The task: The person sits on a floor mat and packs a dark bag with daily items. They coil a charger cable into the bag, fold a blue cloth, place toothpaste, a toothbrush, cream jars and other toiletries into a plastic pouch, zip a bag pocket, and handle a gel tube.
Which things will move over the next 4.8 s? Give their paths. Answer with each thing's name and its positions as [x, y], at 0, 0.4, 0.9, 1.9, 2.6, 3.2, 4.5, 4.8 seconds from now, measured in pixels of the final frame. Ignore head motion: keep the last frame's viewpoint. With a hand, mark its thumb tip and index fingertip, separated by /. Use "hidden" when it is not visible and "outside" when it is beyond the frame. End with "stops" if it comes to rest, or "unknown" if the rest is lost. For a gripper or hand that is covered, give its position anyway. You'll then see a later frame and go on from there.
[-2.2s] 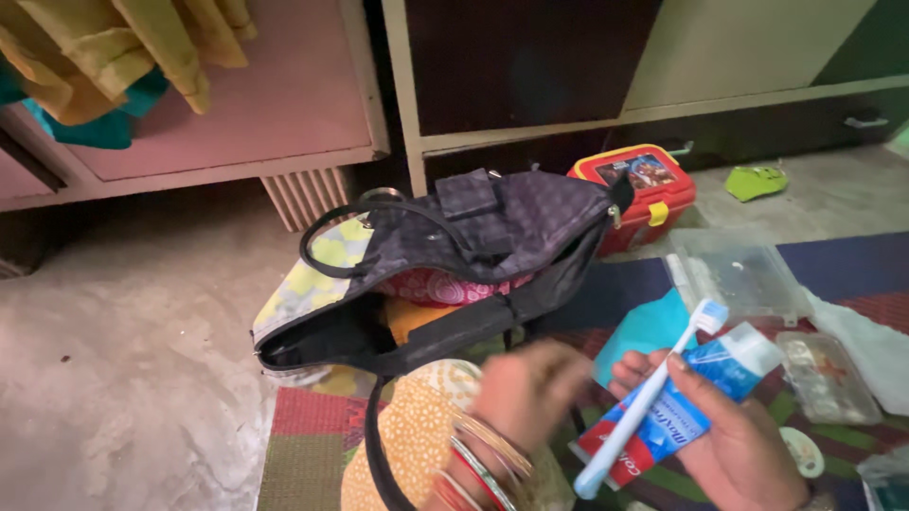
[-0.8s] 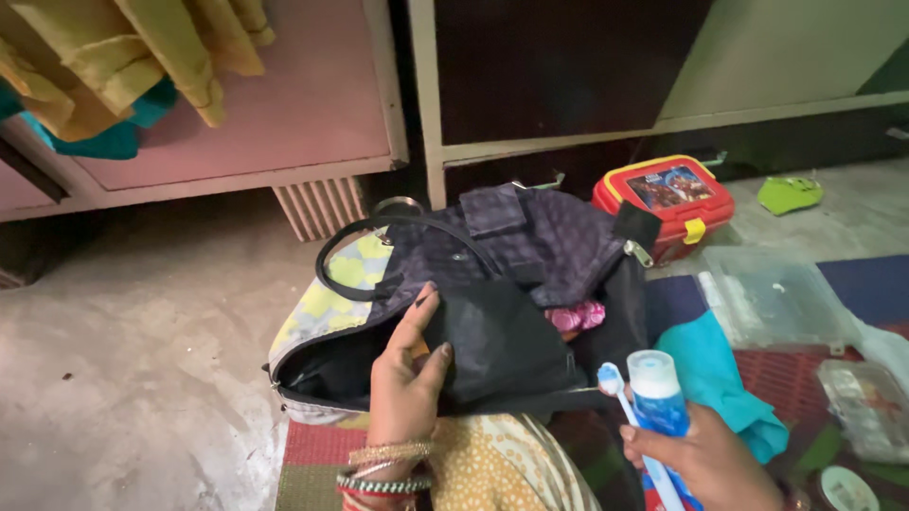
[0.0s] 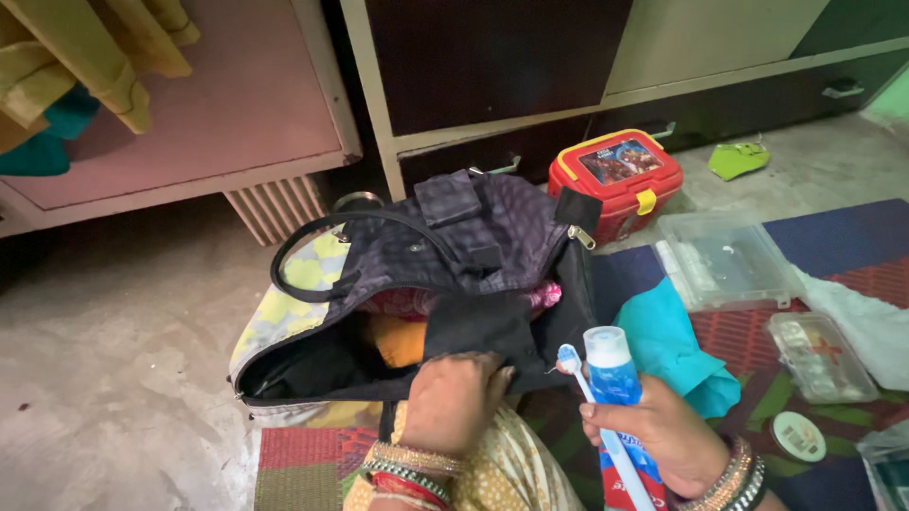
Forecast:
Colgate toothpaste tube: [621, 419] [663, 398] [657, 380] [811, 377] [876, 471] [807, 483] [858, 464] [885, 470]
white and blue toothbrush: [604, 426] [642, 398] [626, 362] [790, 334] [889, 429] [838, 393] [809, 420] [820, 429]
left hand: [511, 374]/[498, 370] [549, 370]/[541, 355] [614, 425]/[592, 395] [630, 421]/[632, 385] [779, 402]/[759, 386] [754, 458]/[754, 442] [736, 475]/[732, 465] [732, 485]/[725, 474]
right hand: [586, 412]/[580, 404] [644, 368]/[616, 334] [670, 355]/[678, 298] outside outside [821, 443]/[807, 396] outside/[825, 386] outside/[856, 393]

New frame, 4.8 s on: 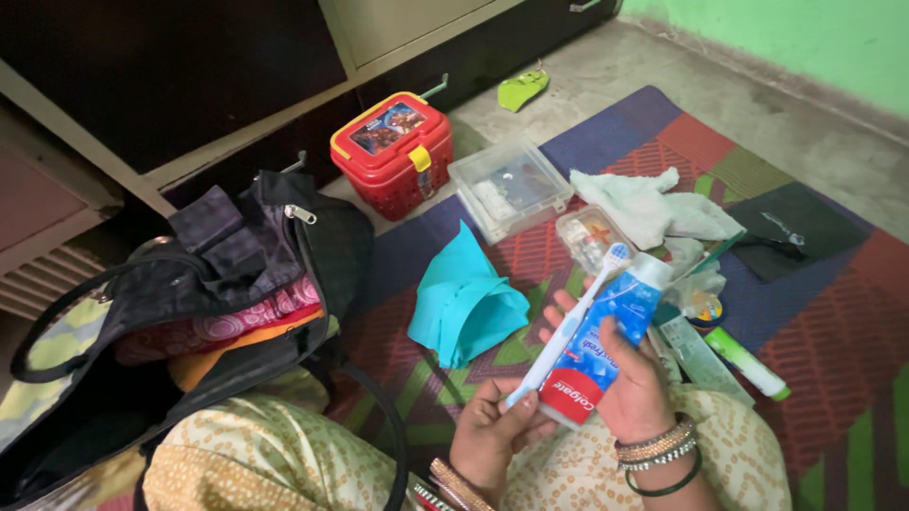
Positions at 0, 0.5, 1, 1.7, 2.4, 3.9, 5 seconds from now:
Colgate toothpaste tube: [606, 341] [603, 349] [652, 338] [658, 251] [542, 265] [439, 326] [593, 256]
white and blue toothbrush: [571, 324] [590, 310] [653, 296] [651, 206] [526, 233] [459, 358] [433, 373]
turquoise pouch: [464, 301] [464, 301] [464, 301] [489, 343] [488, 349] [457, 378] [464, 350]
left hand: [528, 398]/[529, 390] [533, 387]/[522, 376] [483, 356]/[441, 323] [409, 358]/[405, 291] [414, 369]/[407, 293] [404, 373]/[411, 298] [387, 372]/[393, 291]
right hand: [608, 322]/[587, 283] [578, 346]/[577, 309] [628, 328]/[633, 290] [611, 252]/[628, 207] [488, 266]/[511, 225] [440, 348]/[434, 314] [570, 239]/[580, 216]

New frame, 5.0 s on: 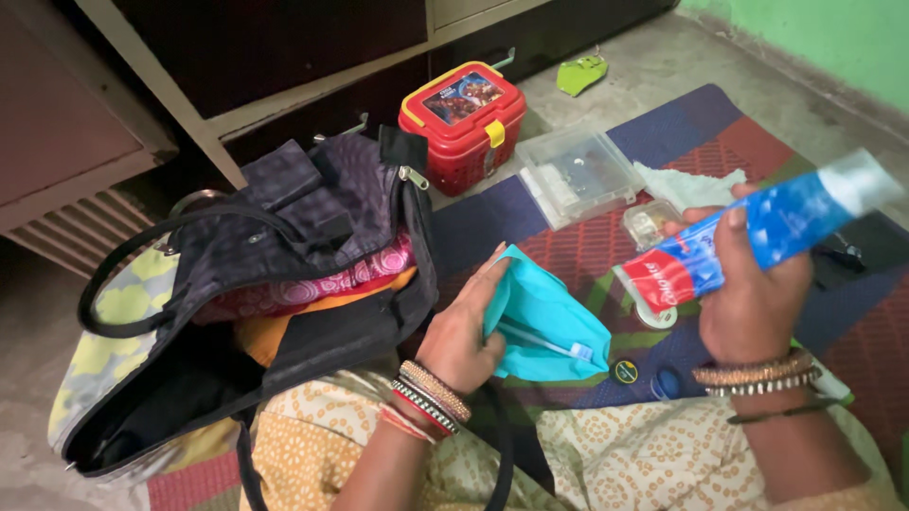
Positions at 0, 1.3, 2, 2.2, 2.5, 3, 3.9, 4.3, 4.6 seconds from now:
Colgate toothpaste tube: [753, 234] hidden [535, 316] [519, 308] [512, 298] [519, 301] [514, 314] [535, 327] [549, 341]
white and blue toothbrush: [544, 342] hidden hidden [554, 308] [549, 298] [557, 300] [544, 309] [564, 324] [578, 347]
turquoise pouch: [547, 324] [535, 298] [505, 290] [524, 284] [525, 275] [526, 279] [509, 288] [529, 298] [543, 313]
white-lidded Lakme cream jar: [656, 312] [656, 312] [656, 312] [656, 312] [656, 312] [656, 312] [658, 257] [628, 274] [592, 287]
left hand: [489, 338]/[504, 254] [500, 338]/[510, 248] [478, 311]/[465, 236] [484, 304]/[472, 229] [489, 293]/[475, 219] [491, 293]/[473, 223] [475, 298]/[451, 238] [494, 314]/[468, 248] [515, 326]/[502, 249]
right hand: [731, 214]/[738, 191] [538, 336]/[529, 331] [557, 275]/[557, 263] [564, 277]/[553, 268] [658, 275]/[658, 269] [672, 286]/[687, 288] [625, 275]/[664, 230] [592, 306]/[634, 235] [589, 296]/[597, 244]

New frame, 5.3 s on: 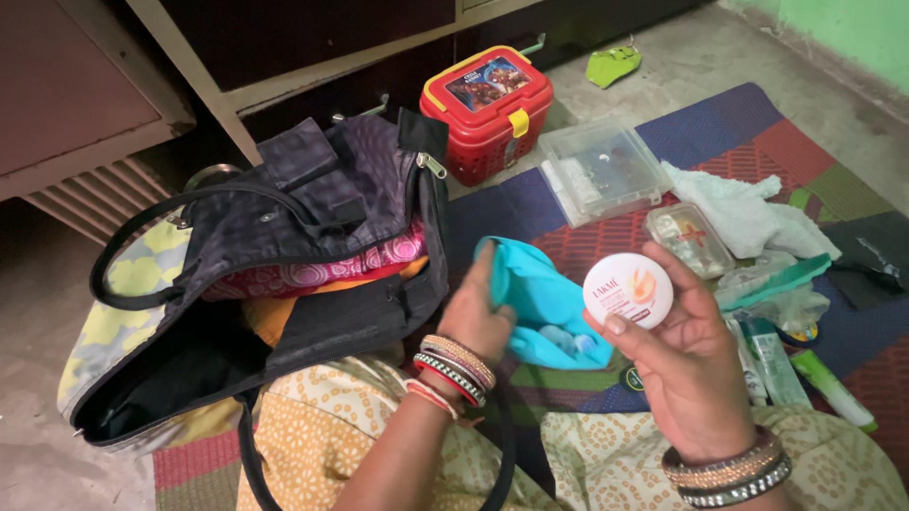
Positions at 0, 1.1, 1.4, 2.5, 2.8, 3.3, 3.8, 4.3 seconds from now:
Colgate toothpaste tube: [555, 339] [564, 348] [564, 357] hidden hidden hidden hidden hidden
white and blue toothbrush: [584, 345] [588, 356] [590, 367] hidden hidden hidden hidden hidden
turquoise pouch: [543, 305] [549, 314] [551, 319] [574, 439] stops
white-lidded Lakme cream jar: [628, 292] [630, 328] [625, 318] [549, 327] [545, 341] [539, 364] [537, 342] [515, 322]
left hand: [507, 311]/[482, 235] [502, 310]/[494, 246] [505, 318]/[500, 252] [513, 285]/[559, 268] [523, 307]/[562, 290] [507, 293]/[529, 267] [508, 299]/[532, 291] [494, 285]/[504, 273]
right hand: [615, 324]/[644, 248] [671, 287]/[643, 286] [627, 315]/[629, 283] [561, 295]/[550, 276] [485, 292]/[494, 228] [480, 269]/[495, 198] [520, 250]/[526, 189] [515, 280]/[519, 225]

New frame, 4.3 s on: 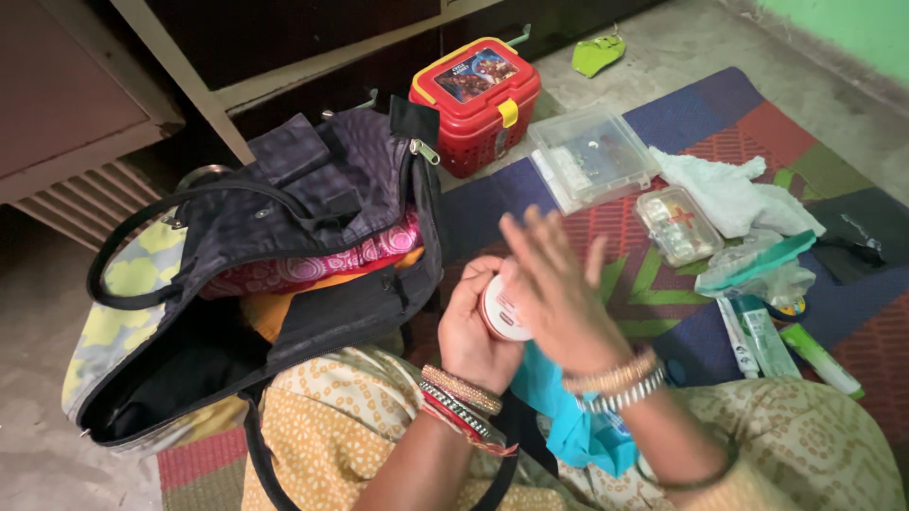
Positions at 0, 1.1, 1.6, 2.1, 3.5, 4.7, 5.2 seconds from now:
turquoise pouch: [572, 412] [549, 347] [572, 368] [572, 368] [572, 368] [601, 368] [599, 367]
white-lidded Lakme cream jar: [507, 308] [612, 353] [647, 268] [586, 247] hidden [680, 248] [621, 394]
white cloth: [731, 194] [731, 194] [731, 194] [731, 194] [560, 208] [645, 222] [645, 222]
left hand: [486, 273]/[494, 260] [538, 372]/[575, 324] [642, 276]/[635, 250] [576, 241]/[582, 240] [540, 219]/[559, 213] [639, 393]/[627, 374] [577, 391]/[580, 342]
right hand: [506, 266]/[508, 210] [617, 324]/[592, 342] [674, 232]/[640, 226] [678, 209]/[690, 197] [574, 218]/[563, 192] [638, 273]/[685, 203] [630, 387]/[596, 361]

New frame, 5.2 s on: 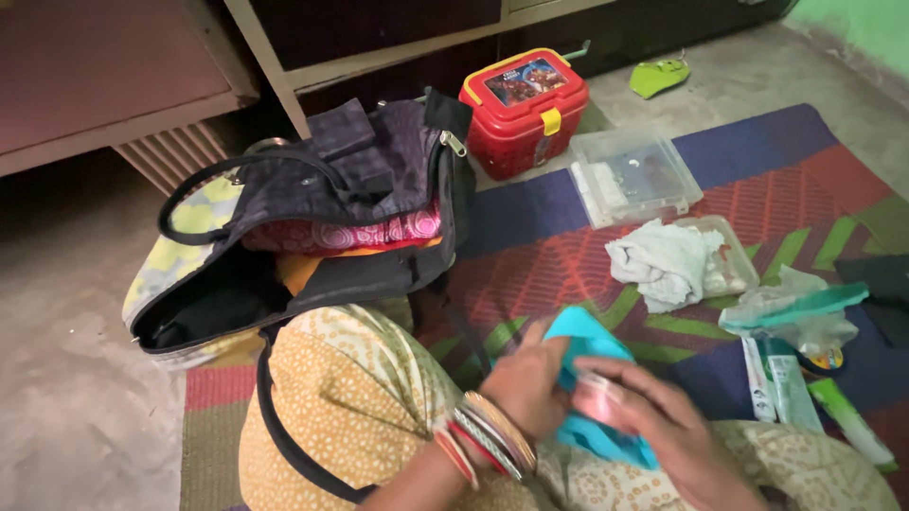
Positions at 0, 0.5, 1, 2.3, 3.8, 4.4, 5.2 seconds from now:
turquoise pouch: [596, 376] [527, 351] [586, 350] [556, 342] [562, 381] stops
white-lidded Lakme cream jar: [604, 400] [551, 357] hidden hidden hidden hidden hidden
white cloth: [663, 263] [663, 263] [663, 263] [663, 263] [668, 263] [575, 266] [584, 227]
small green-lidded balm jar: [624, 357] [624, 357] hidden [648, 301] [585, 285] [578, 302] [427, 234]
small blue Vaseline jar: hidden [669, 373] hidden [647, 332] [603, 313] [592, 332] [464, 266]
left hand: [562, 391]/[574, 345] [518, 367]/[542, 299] [544, 358]/[581, 289] [521, 339]/[543, 286] [559, 271]/[583, 253] [552, 287]/[592, 287] [410, 253]/[433, 221]
right hand: [613, 394]/[587, 365] [561, 342]/[540, 341] [540, 346]/[533, 335] [638, 314]/[645, 289] [715, 269]/[716, 245] [609, 270]/[595, 240] [424, 264]/[409, 204]

